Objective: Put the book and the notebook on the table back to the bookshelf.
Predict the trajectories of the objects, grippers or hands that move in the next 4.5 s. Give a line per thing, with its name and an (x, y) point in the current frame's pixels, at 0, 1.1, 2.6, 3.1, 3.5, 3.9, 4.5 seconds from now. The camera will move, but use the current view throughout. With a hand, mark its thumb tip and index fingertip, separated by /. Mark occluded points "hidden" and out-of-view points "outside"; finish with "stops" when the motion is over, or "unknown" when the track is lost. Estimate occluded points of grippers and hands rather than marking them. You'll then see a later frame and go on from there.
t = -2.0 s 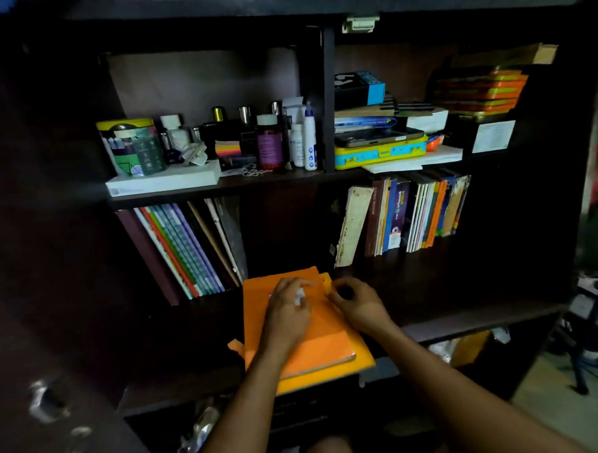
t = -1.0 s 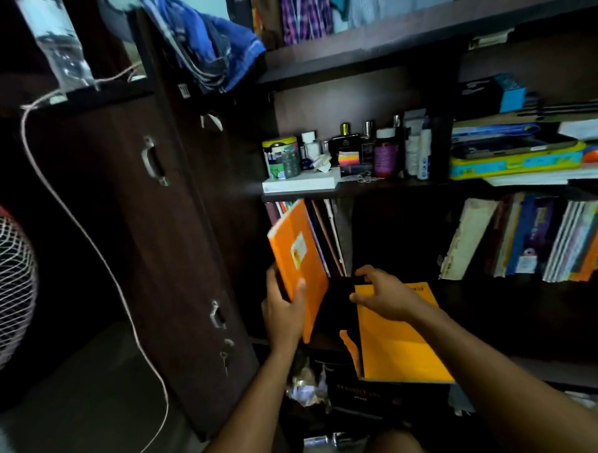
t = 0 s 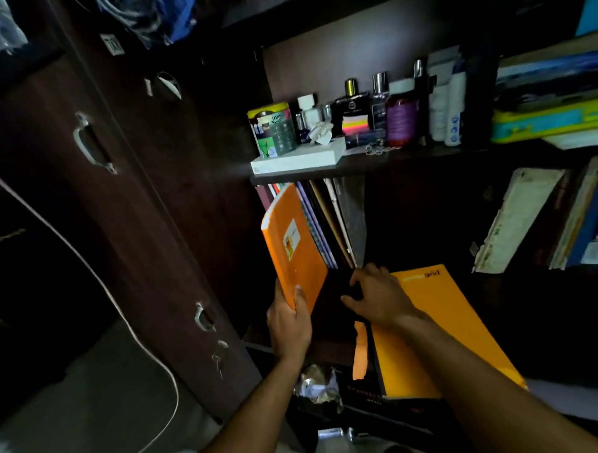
orange notebook with label sticker: (295, 250) (302, 251) (354, 220) (349, 214) (350, 213) (352, 215) (372, 213)
yellow papergrid notebook: (439, 332) (439, 332) (439, 332) (439, 332) (439, 332) (408, 336) (318, 252)
left hand: (297, 286)/(284, 275) (308, 285)/(305, 282) (366, 244)/(361, 238) (361, 257)/(346, 250) (365, 262)/(369, 266) (402, 302)/(388, 287) (337, 280)/(308, 265)
right hand: (340, 296)/(350, 280) (347, 241)/(360, 226) (376, 259)/(375, 252) (358, 269)/(357, 242) (360, 261)/(358, 239) (367, 250)/(366, 247) (347, 246)/(351, 232)

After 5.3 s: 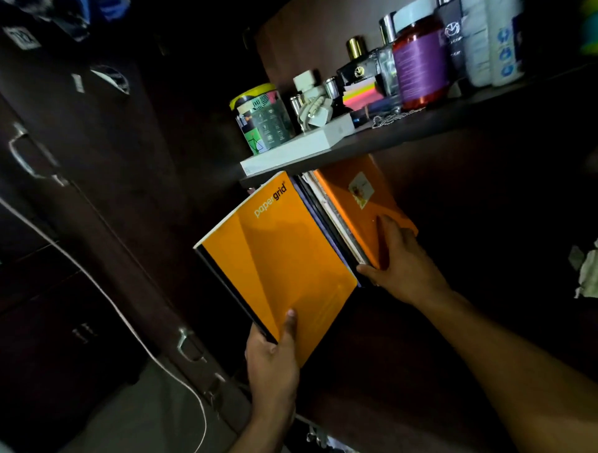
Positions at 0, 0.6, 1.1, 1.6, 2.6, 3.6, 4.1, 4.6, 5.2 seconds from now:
orange notebook with label sticker: (364, 204) (376, 204) (408, 197) (398, 198) (363, 212) hidden hidden hidden hidden
yellow papergrid notebook: (278, 262) (304, 282) (338, 247) (342, 219) (306, 221) stops
bunch of thin brown and white notebooks: (335, 218) (359, 208) (389, 196) (379, 200) (330, 220) stops
left hand: (290, 306)/(271, 294) (305, 318)/(283, 306) (348, 277)/(317, 264) (353, 257)/(331, 238) (362, 254)/(334, 223) unknown
right hand: (357, 269)/(385, 214) (376, 242)/(407, 200) (388, 233)/(416, 204) (369, 241)/(400, 209) (383, 288)/(393, 243) unknown

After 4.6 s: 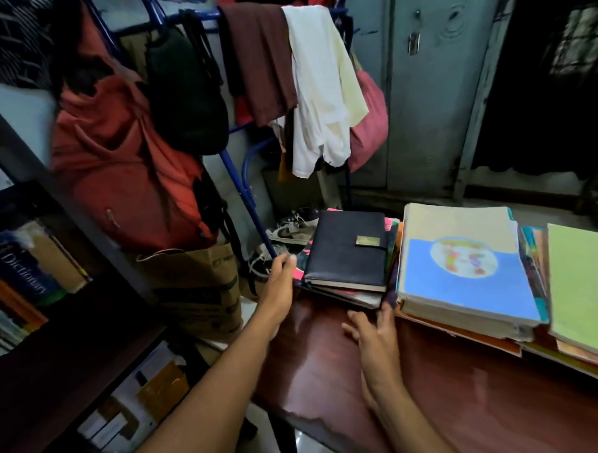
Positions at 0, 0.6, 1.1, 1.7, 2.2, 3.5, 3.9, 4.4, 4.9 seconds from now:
black diary with metal clasp: (348, 248) (337, 260) (331, 265) (320, 286) (344, 368) (356, 386) (241, 438) outside outside
pink flower cover notebook: (299, 269) (289, 271) (285, 267) (268, 289) (279, 403) outside outside hidden hidden
orange notebook with black spine: (400, 234) (381, 239) (373, 246) (362, 259) (247, 395) outside stops
left hand: (297, 257)/(296, 253) (307, 272)/(297, 280) (315, 274)/(294, 279) (303, 304)/(297, 295) (334, 399)/(289, 347) (336, 367)/(319, 361) (217, 446)/(202, 393) outside outside
right hand: (352, 315)/(375, 299) (342, 328)/(367, 294) (347, 322)/(366, 299) (351, 318)/(366, 325) (400, 403)/(424, 422) (373, 390)/(377, 381) outside/(284, 393) outside outside

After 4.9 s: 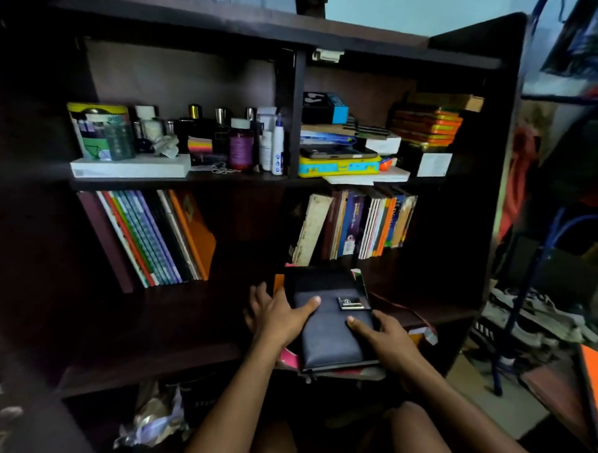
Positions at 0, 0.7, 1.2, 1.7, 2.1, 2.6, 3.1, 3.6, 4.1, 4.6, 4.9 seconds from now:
black diary with metal clasp: (332, 318) (378, 300) (389, 238) (432, 260) (367, 243) (349, 246) (335, 247) (324, 224) (323, 220) (321, 227) (321, 227)
pink flower cover notebook: (291, 355) (327, 318) (327, 318) (322, 323) (226, 321) (209, 315) stops
plain orange book with yellow corner: (278, 283) (277, 315) (277, 315) (272, 326) (258, 273) hidden hidden hidden (253, 327) stops
thick worn cream book: (311, 230) (311, 230) (311, 230) (311, 230) (311, 230) (316, 224) (301, 223) (300, 220) (303, 219) (304, 224) (309, 225)
left hand: (317, 297)/(285, 280) (372, 292)/(351, 274) (364, 278)/(378, 253) (388, 334)/(371, 321) (293, 307)/(275, 311) (322, 224)/(316, 190) (311, 223)/(298, 196) (311, 219)/(295, 192) (316, 222)/(297, 190) (311, 215)/(283, 217) (323, 223)/(301, 221)
right hand: (346, 319)/(351, 318) (406, 305)/(407, 297) (370, 265)/(382, 241) (420, 274)/(430, 256) (359, 257)/(375, 240) (338, 267)/(356, 253) (331, 279)/(340, 259) (308, 253)/(327, 234) (320, 259)/(321, 255) (310, 263)/(310, 250) (301, 270)/(306, 271)

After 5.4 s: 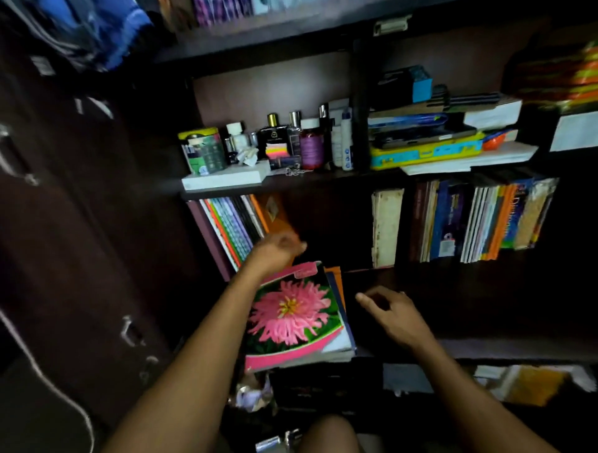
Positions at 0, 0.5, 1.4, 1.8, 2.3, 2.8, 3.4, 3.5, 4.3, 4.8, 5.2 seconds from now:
pink flower cover notebook: (292, 313) (327, 310) (225, 266) (223, 267) (225, 269) (234, 269) (242, 271) (249, 266) (275, 227) (278, 226) (281, 226)
left hand: (308, 244)/(298, 249) (303, 311)/(283, 309) (224, 295)/(220, 294) (227, 294)/(216, 293) (235, 292)/(228, 296) (248, 288)/(236, 287) (252, 290)/(240, 293) (255, 288)/(248, 290) (292, 260)/(288, 257) (304, 274)/(297, 281) (321, 278)/(310, 271)
right hand: (360, 290)/(362, 303) (357, 308)/(369, 297) (273, 279)/(278, 264) (274, 295)/(274, 281) (277, 273)/(285, 255) (281, 256)/(284, 232) (287, 256)/(279, 241) (289, 246)/(281, 246) (278, 253)/(281, 231) (285, 254)/(283, 248) (287, 258)/(288, 253)

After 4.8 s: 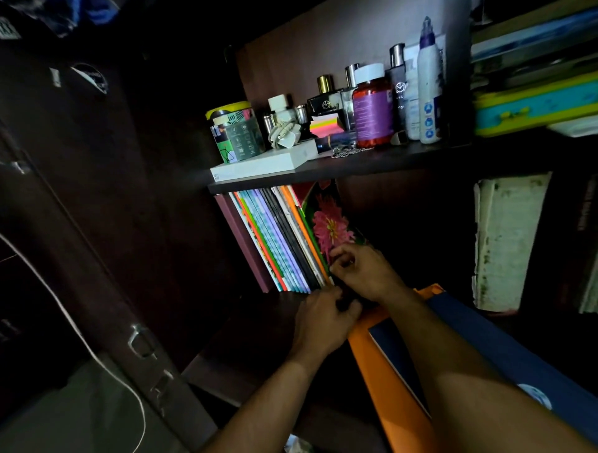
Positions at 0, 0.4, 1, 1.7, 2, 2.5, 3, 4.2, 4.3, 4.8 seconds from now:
pink flower cover notebook: (327, 229) (330, 230) (330, 241) stops
navy blue diary with round stickers: (500, 360) (500, 360) (496, 414) outside outside outside outside (580, 226) stops
plain orange book with yellow corner: (388, 388) (388, 388) (388, 388) (388, 388) (388, 388) (388, 388) (388, 388) (388, 388) (388, 388) (451, 420)
thick worn cream book: (507, 243) (507, 243) (507, 243) (507, 243) (516, 215) (456, 215) (457, 215) (490, 228) (491, 229) (482, 245)
left hand: (355, 301)/(345, 308) (380, 311)/(368, 296) (409, 361)/(417, 312) (520, 295)/(544, 251) (552, 299)/outside (529, 284)/(552, 252) (529, 284)/(539, 264) (492, 245)/(449, 204) (489, 247)/(449, 205) (405, 363)/(366, 298)
right hand: (333, 268)/(332, 259) (334, 275)/(339, 267) (531, 378)/(597, 369) outside outside outside outside (513, 329)/(523, 292) (520, 318)/(529, 292) (472, 347)/(495, 349)

